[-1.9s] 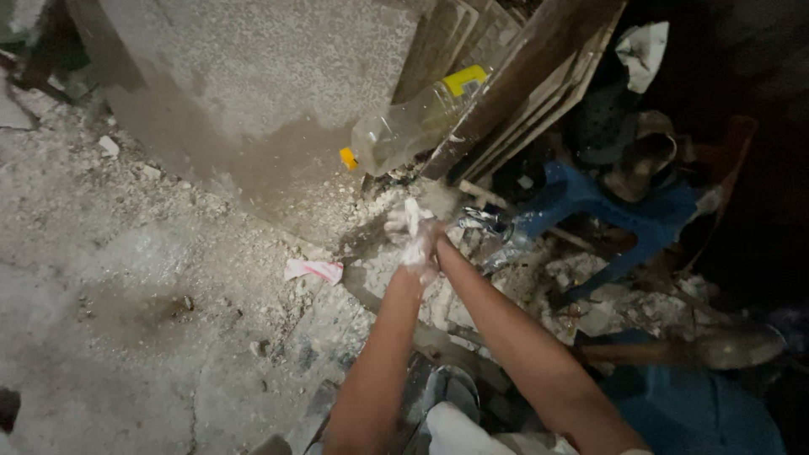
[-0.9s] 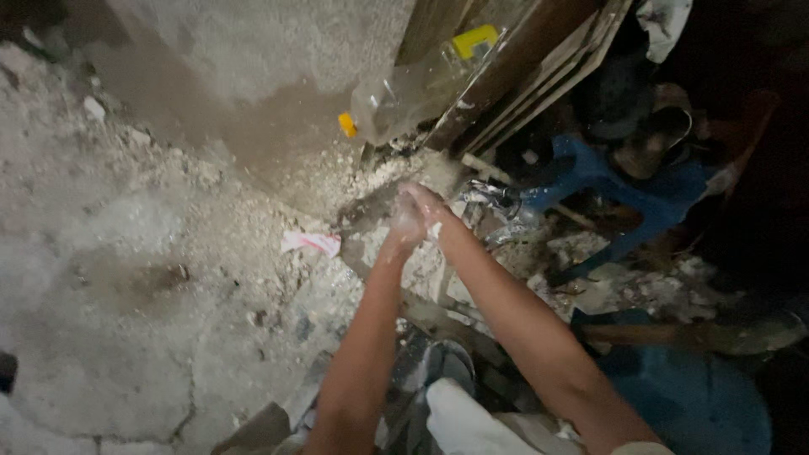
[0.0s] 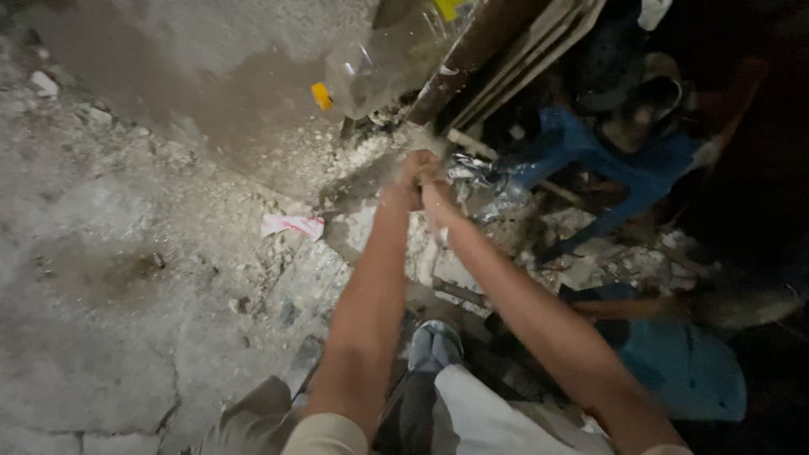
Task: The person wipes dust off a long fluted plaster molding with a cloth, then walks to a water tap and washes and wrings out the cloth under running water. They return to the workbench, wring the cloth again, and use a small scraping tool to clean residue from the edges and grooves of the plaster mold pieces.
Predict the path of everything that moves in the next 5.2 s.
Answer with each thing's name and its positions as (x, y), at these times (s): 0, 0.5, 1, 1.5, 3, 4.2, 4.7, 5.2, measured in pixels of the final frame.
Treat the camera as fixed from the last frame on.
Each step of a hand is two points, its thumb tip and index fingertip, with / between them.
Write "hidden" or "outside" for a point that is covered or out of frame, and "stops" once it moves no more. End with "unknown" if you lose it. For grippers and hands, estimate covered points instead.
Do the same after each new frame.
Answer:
red plastic scraper: (292, 225) (292, 225) (292, 225) (292, 225) (292, 225) (292, 225) (310, 216) (328, 207)
left hand: (436, 141)/(442, 151) (427, 165)/(422, 146) (435, 170)/(388, 150) (445, 145)/(442, 159) (414, 164)/(405, 155) (358, 197)/(352, 199) (300, 219)/(297, 200) (335, 208)/(330, 197)
right hand: (403, 162)/(411, 156) (395, 137)/(383, 149) (360, 132)/(350, 147) (387, 193)/(423, 178) (373, 168)/(365, 157) (393, 205)/(376, 194) (385, 198)/(384, 193) (379, 263)/(376, 256)

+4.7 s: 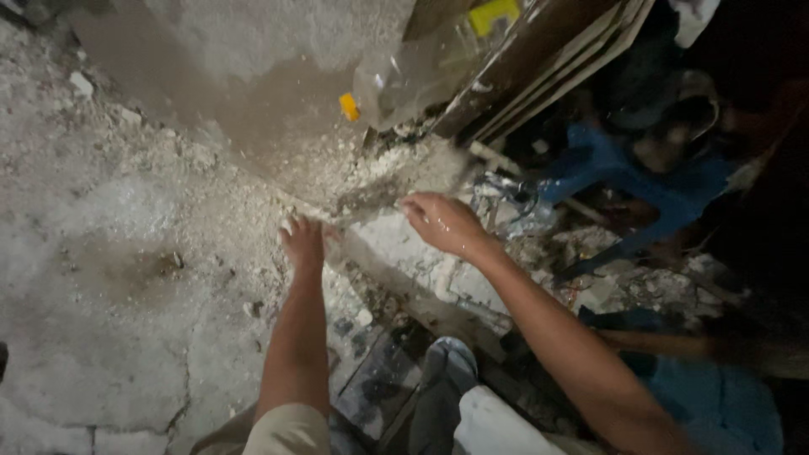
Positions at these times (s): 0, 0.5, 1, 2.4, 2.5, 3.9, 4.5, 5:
red plastic scraper: (327, 224) (346, 215) (425, 196) (432, 197) (433, 192) (420, 225) stops
left hand: (317, 225)/(315, 207) (353, 216)/(348, 205) (421, 178)/(429, 185) (397, 172)/(409, 180) (404, 175)/(411, 181) (408, 176)/(424, 179) (410, 174)/(424, 179) (426, 178)/(424, 182)
right hand: (405, 210)/(404, 204) (395, 274)/(392, 267) (426, 234)/(413, 225) (426, 198)/(422, 215) (427, 196)/(424, 212) (416, 210)/(416, 193) (416, 217)/(414, 208) (417, 221)/(425, 214)

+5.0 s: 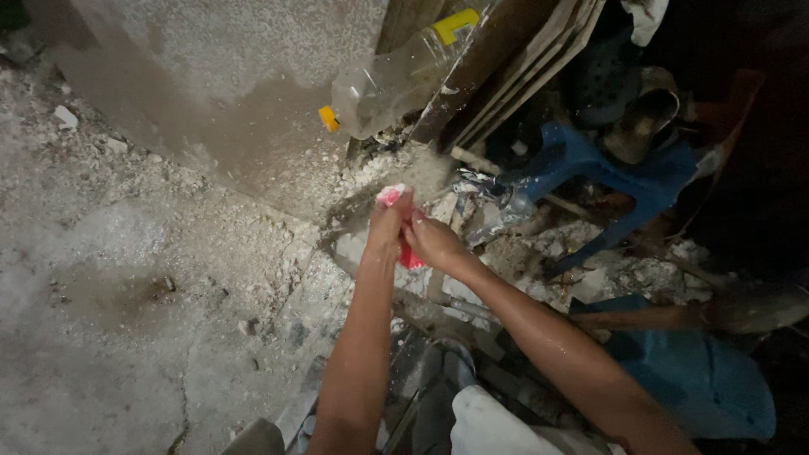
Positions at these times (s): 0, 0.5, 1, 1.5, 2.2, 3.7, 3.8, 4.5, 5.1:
red plastic scraper: (404, 229) (409, 219) (415, 212) (413, 219) (415, 231) (410, 200) (424, 197) (426, 179) (438, 180)
left hand: (410, 184)/(409, 188) (374, 182)/(406, 183) (414, 192)/(417, 186) (416, 188)/(416, 186) (393, 178)/(399, 189) (385, 200)/(404, 200) (394, 179)/(409, 195) (427, 207)/(425, 173) (438, 221)/(437, 200)
right hand: (405, 226)/(412, 219) (408, 224)/(420, 206) (414, 212)/(409, 204) (408, 214)/(403, 216) (413, 196)/(394, 188) (402, 171)/(393, 169) (431, 177)/(418, 175) (417, 179)/(418, 162) (417, 184)/(411, 173)

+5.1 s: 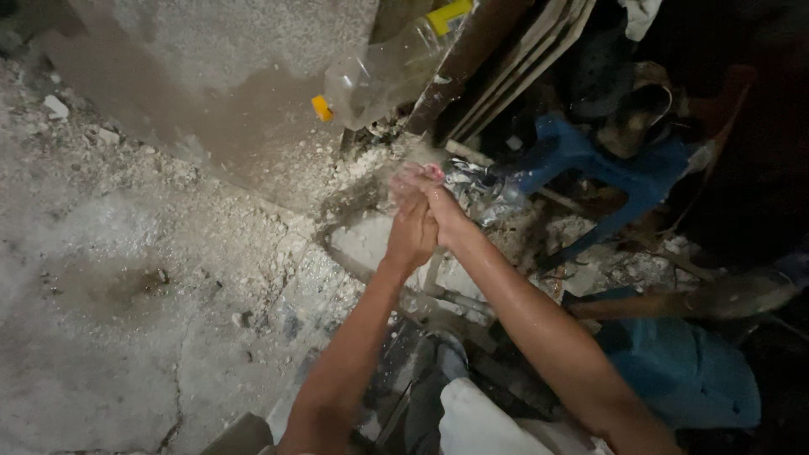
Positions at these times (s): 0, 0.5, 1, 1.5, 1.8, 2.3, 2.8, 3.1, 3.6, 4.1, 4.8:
red plastic scraper: (432, 173) (442, 166) (368, 265) hidden hidden hidden hidden hidden hidden hidden hidden
left hand: (433, 214)/(432, 193) (431, 175)/(431, 162) (468, 218)/(453, 208) unknown
right hand: (411, 177)/(405, 165) (417, 172)/(408, 168) (393, 186)/(378, 201) unknown

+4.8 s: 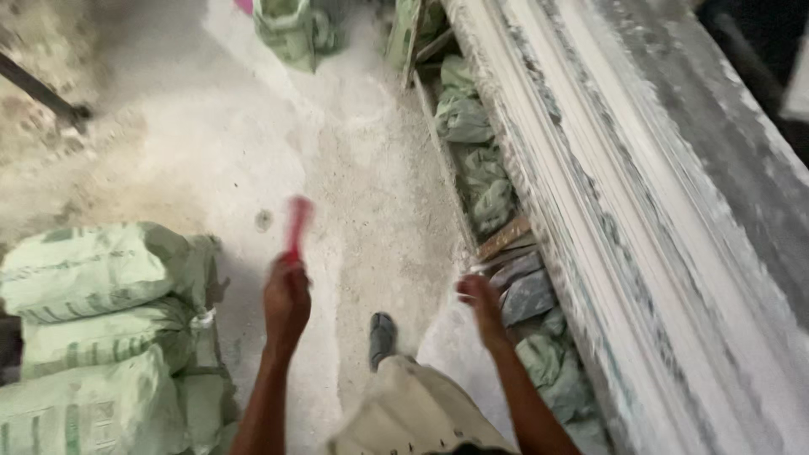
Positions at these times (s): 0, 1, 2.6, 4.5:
red plastic scraper: (296, 234) (423, 56) outside outside
left hand: (296, 270)/(296, 262) (403, 31)/(409, 30) outside outside
right hand: (471, 282)/(462, 281) (441, 48)/(448, 49) unknown

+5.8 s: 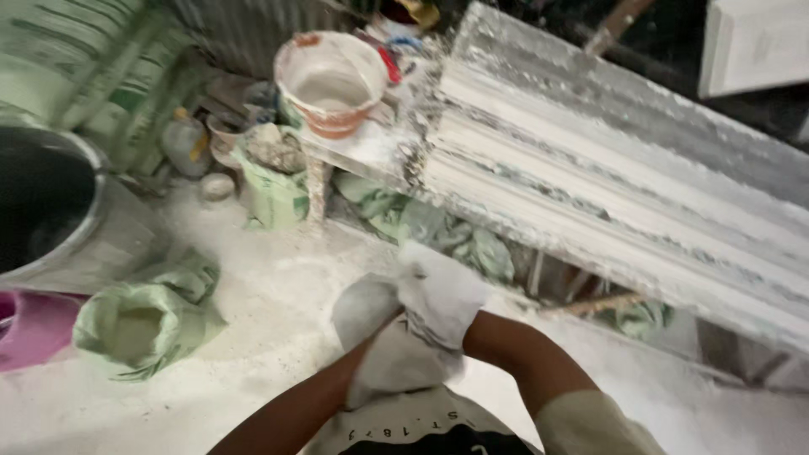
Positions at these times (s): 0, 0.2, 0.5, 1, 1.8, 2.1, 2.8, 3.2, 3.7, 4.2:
light gray cloth: (411, 316) (418, 324) (391, 324) (493, 346) (443, 309) (438, 341) (460, 288) (439, 279) (429, 269) (428, 255)
left hand: (438, 323)/(453, 316) (447, 320)/(462, 313) (431, 314)/(447, 306) (535, 376)/(550, 371) (464, 298)/(469, 278) (478, 296)/(479, 279) (490, 267)/(501, 258) (471, 260)/(484, 252) (457, 232)/(469, 222) (438, 238)/(449, 232)
right hand: (367, 292)/(351, 284) (386, 307)/(373, 300) (426, 350)/(418, 345) (540, 189)/(541, 174) (469, 265)/(463, 252) (436, 290)/(446, 269) (443, 299)/(452, 268) (484, 263)/(499, 241) (444, 254)/(453, 225) (453, 254)/(475, 240)

